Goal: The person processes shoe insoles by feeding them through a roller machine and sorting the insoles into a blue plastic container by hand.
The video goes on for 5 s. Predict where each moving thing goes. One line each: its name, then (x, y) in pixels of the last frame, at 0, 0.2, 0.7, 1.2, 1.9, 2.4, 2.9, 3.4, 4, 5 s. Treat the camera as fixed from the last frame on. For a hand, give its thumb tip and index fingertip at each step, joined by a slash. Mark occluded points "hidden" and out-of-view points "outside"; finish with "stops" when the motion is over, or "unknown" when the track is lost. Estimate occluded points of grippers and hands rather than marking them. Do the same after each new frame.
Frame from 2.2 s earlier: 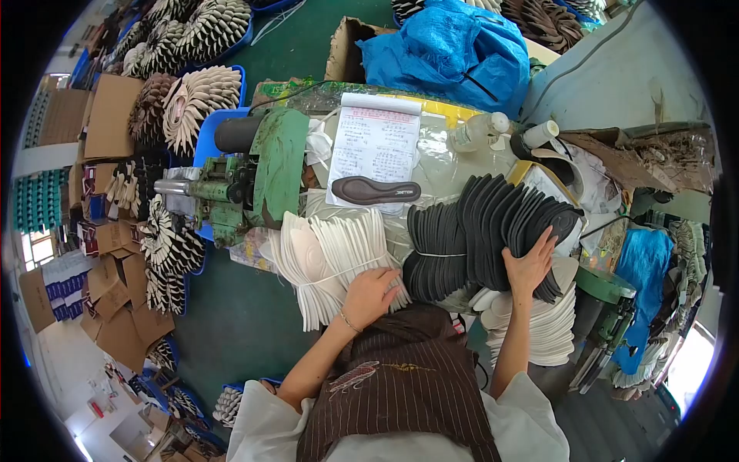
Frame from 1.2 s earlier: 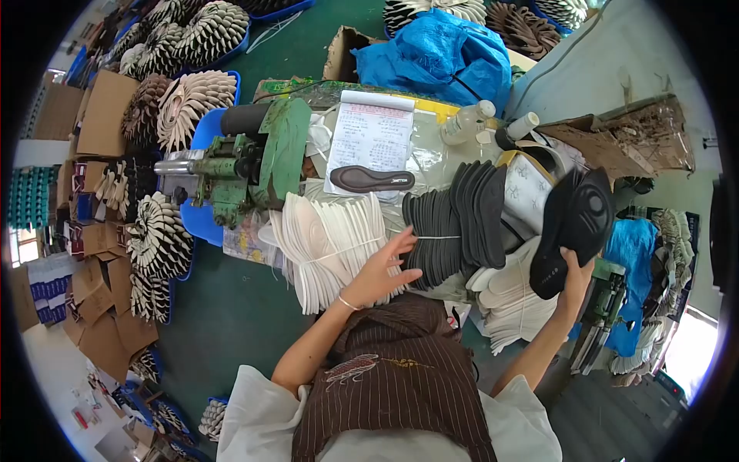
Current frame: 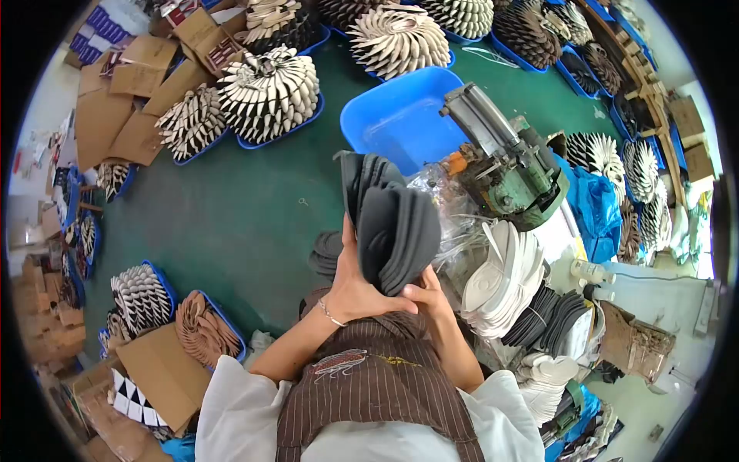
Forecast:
stack of black insoles: (387, 225) (378, 192) (372, 98) (413, 46) (426, 55) (453, 56) (464, 67) (466, 90) (426, 43) (431, 67)
left hand: (415, 302)/(368, 213) (397, 240)/(380, 208) (386, 128)/(379, 111) (411, 71)/(414, 57) (425, 75)/(426, 69) (426, 79)/(432, 64) (438, 89)/(441, 78) (431, 91)/(436, 85) (416, 29)/(437, 60) (420, 75)/(435, 83)
right hand: (398, 290)/(403, 240) (398, 232)/(402, 199) (462, 187)/(468, 189) (465, 189)/(474, 192) (441, 82)/(455, 87) (453, 86)/(482, 88) (473, 102)/(488, 109) (468, 120)/(485, 123) (473, 135)/(479, 138) (449, 145)/(450, 146)

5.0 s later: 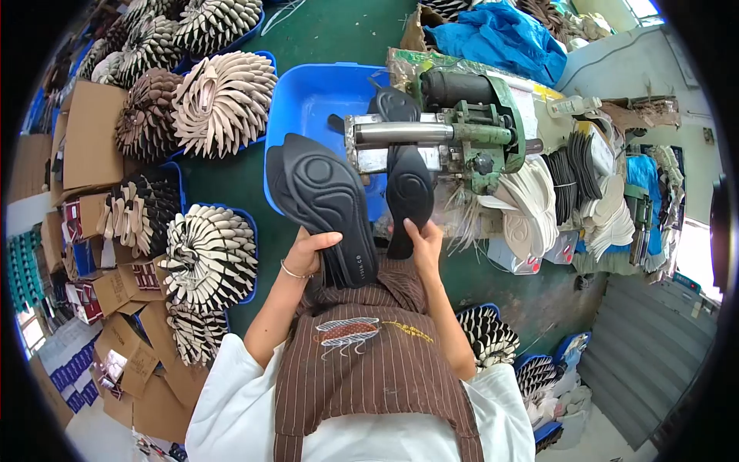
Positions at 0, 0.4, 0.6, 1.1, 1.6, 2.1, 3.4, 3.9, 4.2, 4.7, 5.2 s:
stack of black insoles: (323, 202) (333, 200) (328, 202) (322, 210) (338, 201) (340, 198) (334, 196) (341, 199) (350, 208) (332, 214) (322, 213)
black insole: (409, 196) (398, 143) (398, 143) hidden hidden hidden hidden hidden hidden hidden hidden
black insole: hidden hidden hidden (411, 191) (403, 159) hidden hidden hidden hidden hidden hidden
left hand: (336, 237)/(345, 207) (366, 236)/(358, 203) (373, 241)/(360, 202) (333, 234)/(342, 204) (368, 239)/(357, 209) (379, 228)/(365, 206) (364, 218)/(361, 205) (370, 224)/(362, 212) (352, 228)/(358, 217) (344, 227)/(349, 226) (340, 220)/(350, 213)
right hand: (408, 216)/(407, 210) (369, 225)/(374, 213) (381, 222)/(386, 207) (412, 216)/(419, 205) (399, 197)/(391, 205) (381, 213)/(383, 214) (379, 215)/(381, 216) (370, 227)/(371, 220) (394, 226)/(399, 212) (413, 209)/(417, 197) (392, 222)/(397, 218)

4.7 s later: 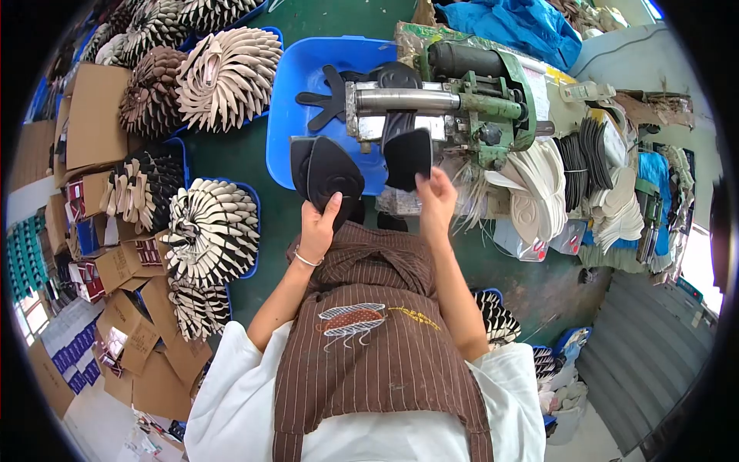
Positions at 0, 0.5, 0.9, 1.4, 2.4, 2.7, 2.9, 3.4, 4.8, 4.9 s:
stack of black insoles: (327, 179) (316, 178) (343, 183) (356, 190) hidden hidden hidden hidden hidden hidden
stack of black insoles: (593, 156) (593, 156) (593, 156) (593, 156) (593, 156) (593, 156) (594, 147) (585, 137) (377, 172) (369, 171)
black insole: hidden (378, 176) (389, 109) hidden hidden hidden hidden hidden hidden hidden
left hand: (339, 193)/(345, 192) (335, 186)/(347, 180) (338, 177)/(354, 166) (350, 147)/(357, 144) (417, 146)/(420, 129) (504, 187)/(505, 163) (514, 192)/(511, 169) (536, 189)/(538, 172) (399, 222)/(388, 194) (388, 221)/(379, 189)
right hand: (415, 179)/(420, 167) (392, 191)/(398, 188) (362, 196)/(356, 196) (385, 204)/(386, 206) (581, 205)/(578, 202) (595, 170)/(607, 162) (583, 167)/(609, 155) (590, 165)/(603, 150) (409, 203)/(429, 181) (406, 202)/(422, 179)

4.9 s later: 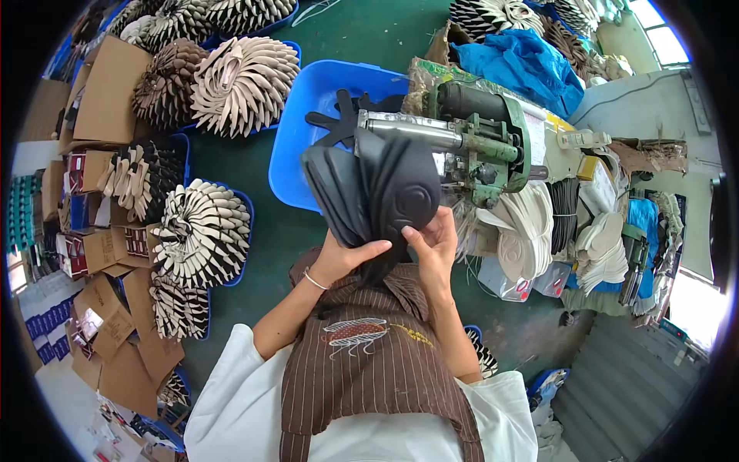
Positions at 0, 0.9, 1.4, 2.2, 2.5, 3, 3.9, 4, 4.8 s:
stack of black insoles: (372, 196) (316, 189) (302, 200) (332, 205) (326, 204) (340, 212) (347, 201) (329, 190) (351, 196)
black insole: hidden hidden hidden (399, 201) (403, 132) hidden hidden hidden hidden
left hand: (385, 244)/(380, 214) (333, 203)/(345, 177) (309, 208)/(330, 194) (350, 221)/(357, 204) (350, 217)/(352, 199) (346, 214)/(364, 208) (361, 209)/(353, 192) (356, 203)/(354, 189) (352, 195)/(358, 183)
right hand: (403, 228)/(420, 209) (422, 229)/(428, 220) (427, 211)/(430, 202) (408, 198)/(407, 203) (375, 208)/(375, 213) (417, 198)/(417, 209) (379, 218)/(375, 213) (386, 216)/(387, 210) (373, 216)/(371, 223)

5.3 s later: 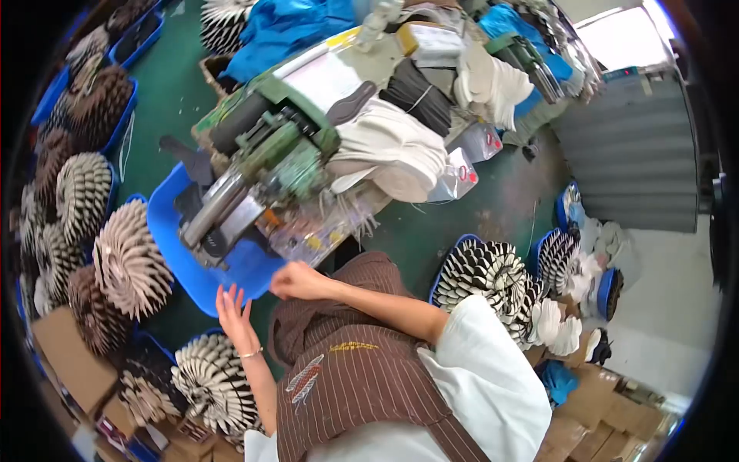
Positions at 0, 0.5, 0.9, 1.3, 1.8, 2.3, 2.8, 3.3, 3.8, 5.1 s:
tied bundle of white insoles: (388, 150) (388, 150) (388, 150) (388, 152) (415, 146) (435, 135) (465, 171) (460, 137) (433, 108) (386, 105)
left hand: (223, 296)/(223, 286) (304, 247)/(293, 245) (353, 218)/(333, 222) (390, 166)/(376, 178) (409, 182)/(389, 172) (418, 198)/(400, 178) (436, 215)/(442, 188) (428, 187)/(427, 176) (400, 130)/(372, 124) (385, 123)/(362, 127)
right hand: (281, 290)/(279, 291) (432, 110)/(448, 91) (419, 103)/(428, 75) (404, 110)/(404, 115) (462, 127)/(462, 106) (524, 131)/(502, 126) (503, 160)/(492, 152) (515, 145)/(496, 117) (497, 110)/(479, 81) (520, 90)/(526, 93)

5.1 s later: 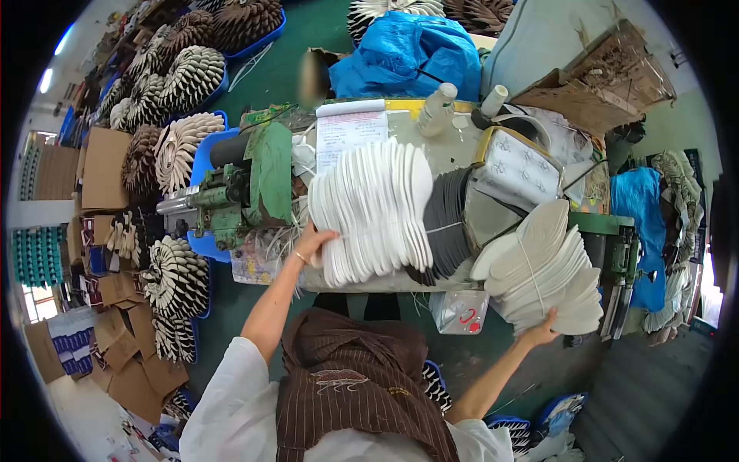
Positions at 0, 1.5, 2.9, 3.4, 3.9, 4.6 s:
tied bundle of white insoles: (369, 214) (304, 285) (320, 280) (321, 277) (315, 237) (315, 237)
tied bundle of cream insoles: (539, 271) (493, 240) stops
stack of white insoles: hidden hidden (339, 231) (348, 225) (325, 243) (382, 271)
left hand: (337, 235)/(330, 219) (300, 295)/(266, 271) (319, 266)/(319, 262) (335, 255)/(337, 239) (341, 224)/(365, 215) (331, 310)/(342, 236)
right hand: (554, 307)/(563, 312) (336, 284)/(375, 260) (338, 266)/(373, 223) (350, 265)/(384, 224) (342, 281)/(367, 228) (392, 324)/(393, 281)

